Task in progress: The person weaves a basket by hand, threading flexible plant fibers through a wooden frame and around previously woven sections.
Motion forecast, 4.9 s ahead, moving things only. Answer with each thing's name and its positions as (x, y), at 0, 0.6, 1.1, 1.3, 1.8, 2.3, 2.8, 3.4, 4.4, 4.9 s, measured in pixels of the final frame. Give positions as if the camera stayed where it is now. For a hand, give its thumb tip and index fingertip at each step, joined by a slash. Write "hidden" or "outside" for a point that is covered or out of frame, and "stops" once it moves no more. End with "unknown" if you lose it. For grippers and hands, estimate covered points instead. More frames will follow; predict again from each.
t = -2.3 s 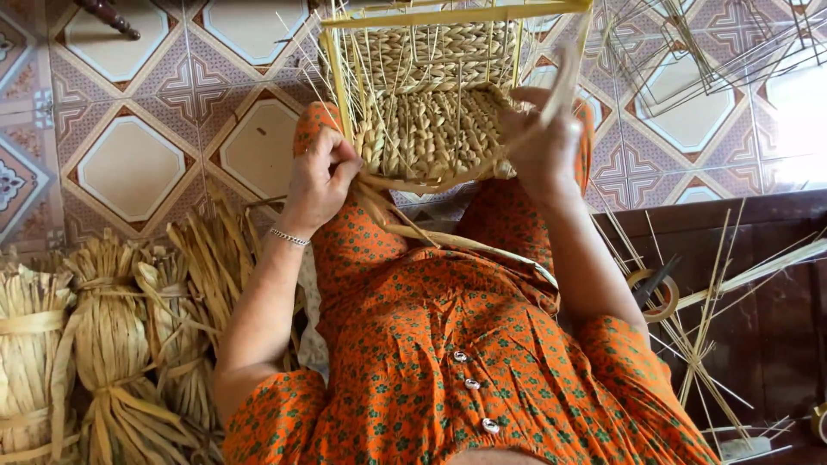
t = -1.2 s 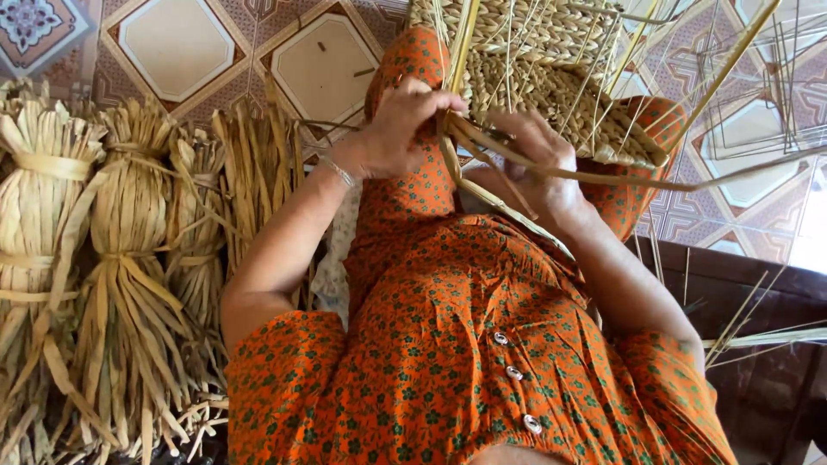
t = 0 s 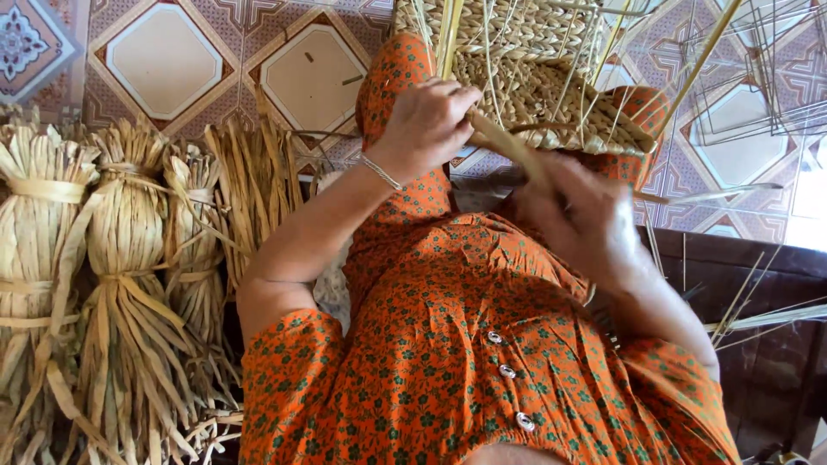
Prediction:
woven basket on a frame: (530, 71) (526, 54) (523, 58) (524, 57) (524, 64) (538, 74) (533, 67) (530, 68) stops
left hand: (467, 118)/(469, 109) (470, 119)/(456, 112) (473, 121)/(470, 112) (479, 138)/(473, 129) (470, 123)/(475, 107) (461, 101)/(459, 110) (476, 101)/(484, 90) (496, 116)/(487, 116) (487, 164)/(481, 138) (492, 151)/(494, 132)
right hand: (531, 191)/(528, 166) (496, 162)/(488, 124) (526, 104)/(539, 87) (520, 114)/(513, 102) (547, 117)/(563, 113) (497, 140)/(517, 141) (502, 121)/(513, 119) (531, 125)/(538, 125) (528, 125)/(528, 124) (532, 129)/(534, 139)

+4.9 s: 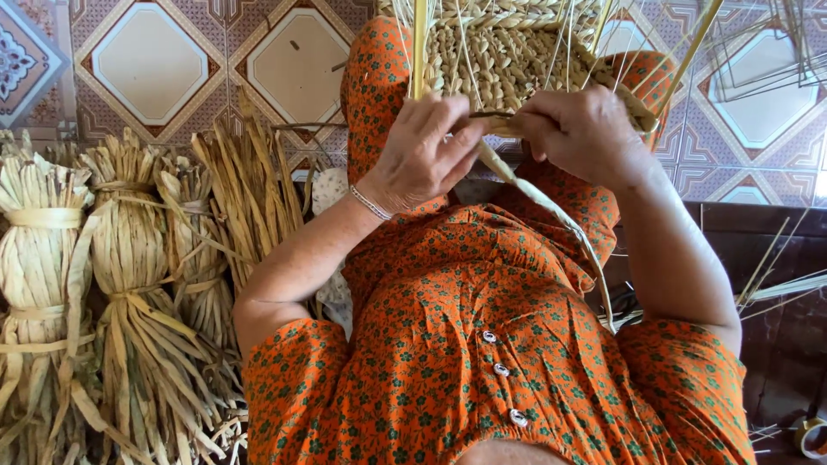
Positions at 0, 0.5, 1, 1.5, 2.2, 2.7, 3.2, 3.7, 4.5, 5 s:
woven basket on a frame: (517, 58) (516, 59) (515, 60) (519, 56) (526, 65) (527, 70) (468, 90) (448, 86) (505, 86) (513, 78)
long dried fiber strand: hidden hidden hidden hidden hidden hidden hidden (259, 165) (554, 223) (628, 140)
left hand: (479, 145)/(478, 126) (487, 138)/(481, 113) (490, 139)/(489, 117) (462, 145)/(461, 139) (489, 86)/(487, 95) (496, 89)/(515, 41) (263, 111)/(254, 124) (277, 198)/(276, 197) (435, 164)/(434, 153) (463, 146)/(459, 134)
right hand: (520, 118)/(524, 127) (525, 113)/(517, 133) (521, 111)/(520, 112) (489, 133)/(513, 111) (512, 150)/(522, 149) (489, 154)/(492, 132) (456, 153)/(451, 131) (452, 162)/(449, 137) (741, 149)/(702, 133) (630, 161)/(644, 145)

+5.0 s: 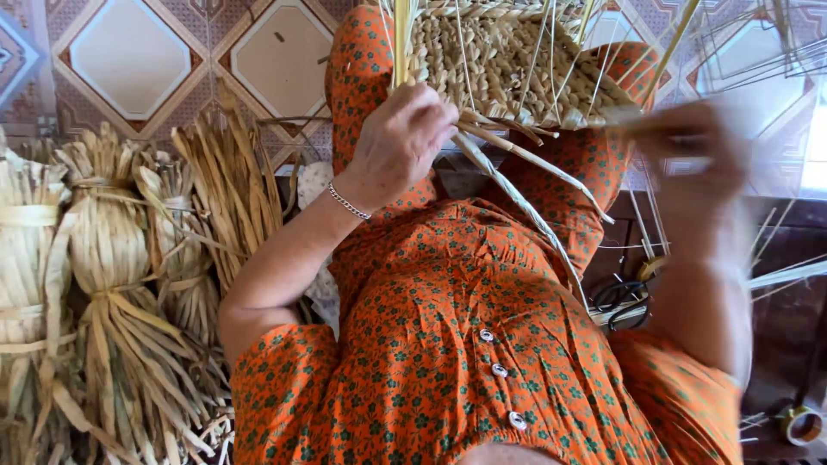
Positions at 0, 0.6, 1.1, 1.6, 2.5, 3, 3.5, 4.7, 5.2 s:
woven basket on a frame: (504, 58) (506, 54) (507, 56) (520, 47) (512, 45) (520, 48) (520, 63) (514, 36) (506, 42)
long dried fiber strand: (620, 123) (593, 143) (594, 128) (643, 148) (676, 109) (649, 154) (622, 143) outside (641, 14)
left hand: (453, 130)/(448, 117) (467, 139)/(455, 134) (454, 93)/(461, 82) (471, 128)/(493, 101) (492, 117)/(502, 102) (489, 97)/(486, 105) (503, 90)/(520, 82) (503, 83)/(482, 62) (510, 105)/(516, 100)
right hand: (622, 145)/(637, 128) (464, 119)/(484, 120) (479, 185)/(503, 164) (550, 125)/(545, 110) (558, 105)/(558, 105) (535, 129)/(558, 129) (525, 179)/(546, 145) (530, 109)/(536, 98) (540, 86)/(530, 40)

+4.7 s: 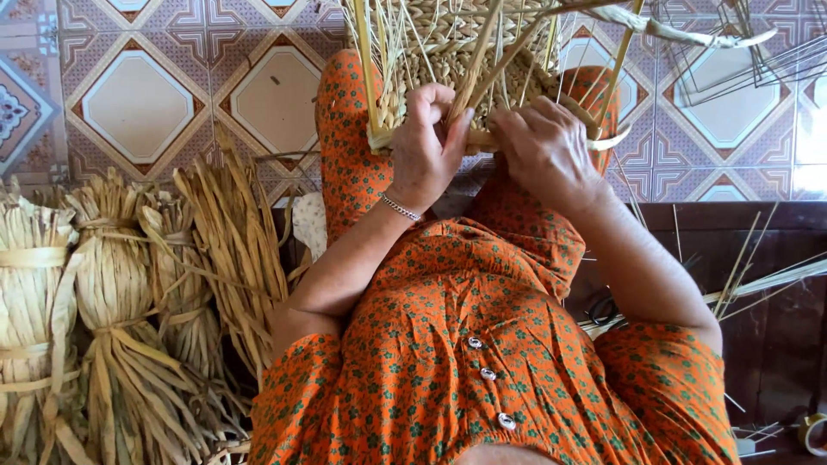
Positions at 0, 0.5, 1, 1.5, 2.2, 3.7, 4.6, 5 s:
woven basket on a frame: (472, 67) (469, 72) (471, 77) (472, 79) (478, 77) (488, 77) stops
long dried fiber strand: (581, 13) (584, 39) (521, 63) (427, 66) (503, 81) (653, 177) (657, 173) (650, 159)
left hand: (468, 108)/(446, 92) (481, 127)/(485, 122) (459, 137)/(483, 115) (463, 140)/(481, 127) (475, 92)/(479, 69) (503, 131)/(501, 125) (518, 107)/(537, 105) (518, 101)/(521, 79)
right hand: (496, 128)/(499, 119) (504, 107)/(490, 69) (526, 126)/(515, 106) (551, 120)/(547, 128) (600, 132)/(581, 120) (736, 193)/(681, 168) (531, 205)/(533, 175) (561, 181)/(536, 142)

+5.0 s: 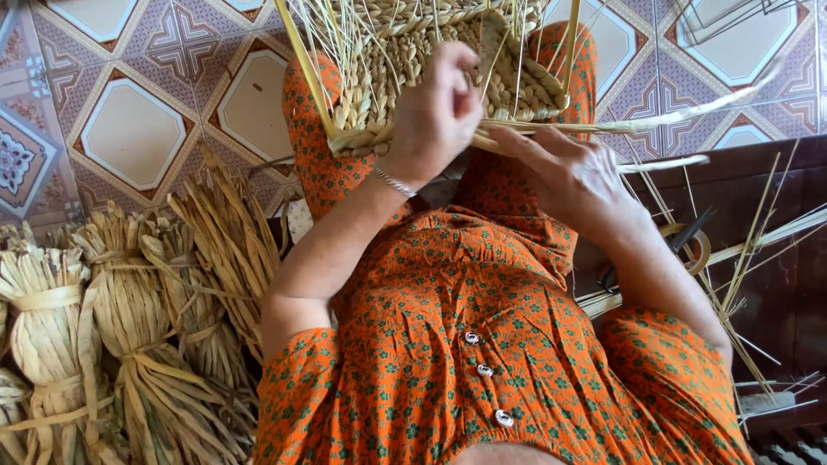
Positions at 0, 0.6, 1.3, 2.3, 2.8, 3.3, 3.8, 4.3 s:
long dried fiber strand: (620, 127) (574, 124) (564, 118) (648, 72) (603, 115) (571, 142) (575, 143) (630, 83)
left hand: (475, 85)/(471, 63) (470, 84)/(452, 104) (488, 79)/(490, 54) (475, 117)/(484, 92) (461, 108)/(451, 104) (484, 99)/(500, 17) (469, 96)/(461, 99) (505, 154)/(495, 133)
right hand: (532, 162)/(497, 126) (492, 167)/(473, 115) (503, 150)/(495, 102) (531, 87)/(529, 85) (492, 119)/(522, 115) (496, 164)/(508, 156) (553, 156)/(568, 142) (542, 90)/(566, 86)

